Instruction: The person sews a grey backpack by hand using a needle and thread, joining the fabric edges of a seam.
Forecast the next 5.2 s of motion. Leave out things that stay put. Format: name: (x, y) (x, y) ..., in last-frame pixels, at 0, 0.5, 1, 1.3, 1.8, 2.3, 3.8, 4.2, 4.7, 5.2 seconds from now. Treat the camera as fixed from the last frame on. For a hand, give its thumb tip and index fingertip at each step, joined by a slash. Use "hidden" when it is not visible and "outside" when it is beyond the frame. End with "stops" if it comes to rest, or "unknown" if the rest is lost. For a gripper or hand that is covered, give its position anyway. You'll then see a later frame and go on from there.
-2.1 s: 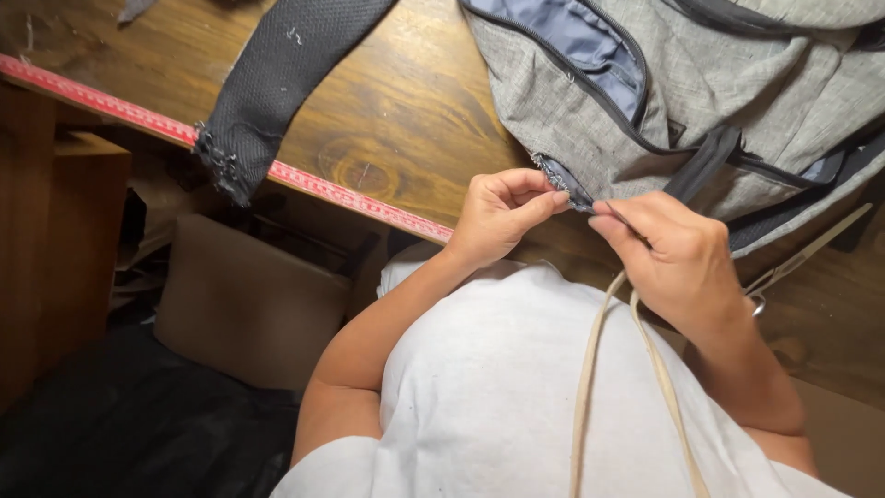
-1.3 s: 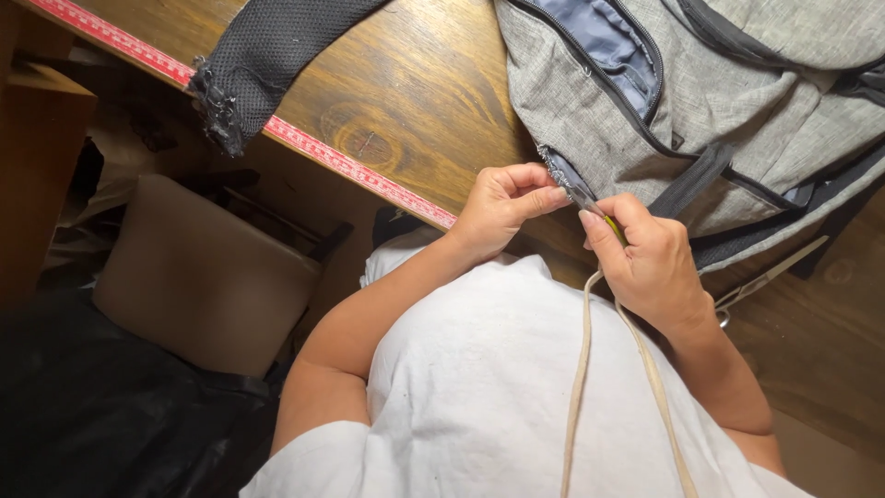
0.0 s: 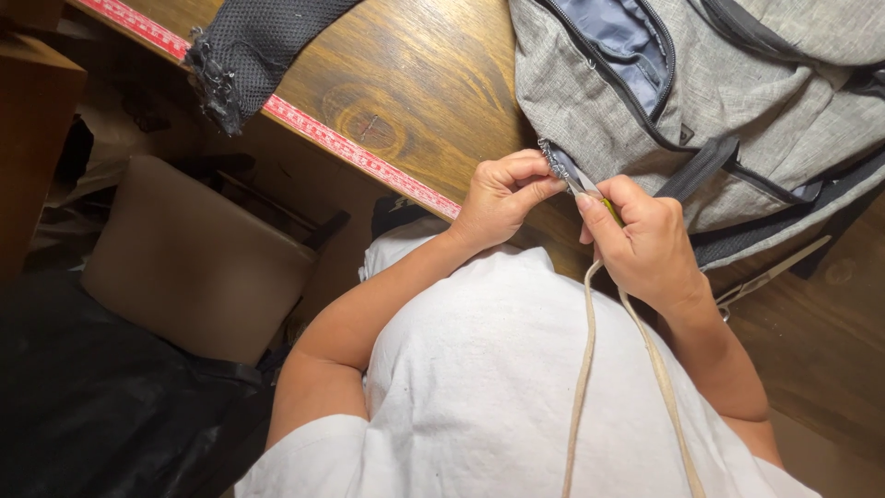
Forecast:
yellow-handled thread snips: (602, 201) (599, 203) (604, 204) (608, 206) (605, 199) (612, 194) (602, 185) (624, 179) (613, 190) (598, 206)
right hand: (587, 195)/(588, 224) (586, 196)/(585, 212) (589, 199)/(588, 212) (593, 204)/(594, 216) (590, 192)/(589, 211) (588, 180)/(582, 200) (573, 153)/(580, 168) (588, 150)/(589, 169) (587, 148)/(588, 165) (581, 169)/(580, 180)

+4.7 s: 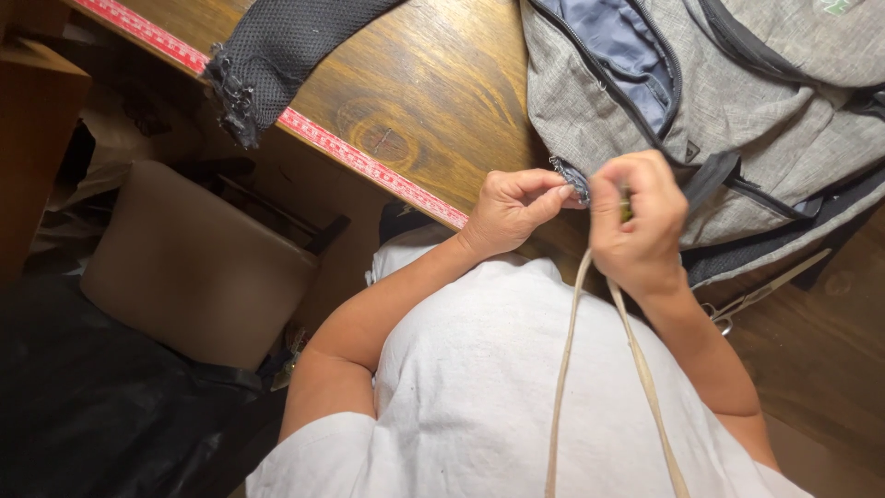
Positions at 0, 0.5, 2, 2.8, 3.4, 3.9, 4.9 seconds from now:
yellow-handled thread snips: (625, 206) (609, 221) (655, 392) (617, 232) (612, 227) (614, 213) (625, 213)
grey backpack: (714, 113) (717, 116) (725, 143) (722, 134) (716, 132) (713, 132) (708, 130)
left hand: (568, 191)/(577, 186) (569, 186)/(578, 187) (578, 211)/(577, 210) (563, 201)/(573, 206) (566, 198)/(575, 203) (573, 201)/(580, 214) (563, 202)/(571, 211)
right hand: (600, 165)/(600, 181) (593, 185)/(592, 195) (646, 394)/(653, 419) (595, 209)/(605, 218) (586, 203)/(598, 217) (597, 207)/(598, 207) (606, 185)/(603, 196)

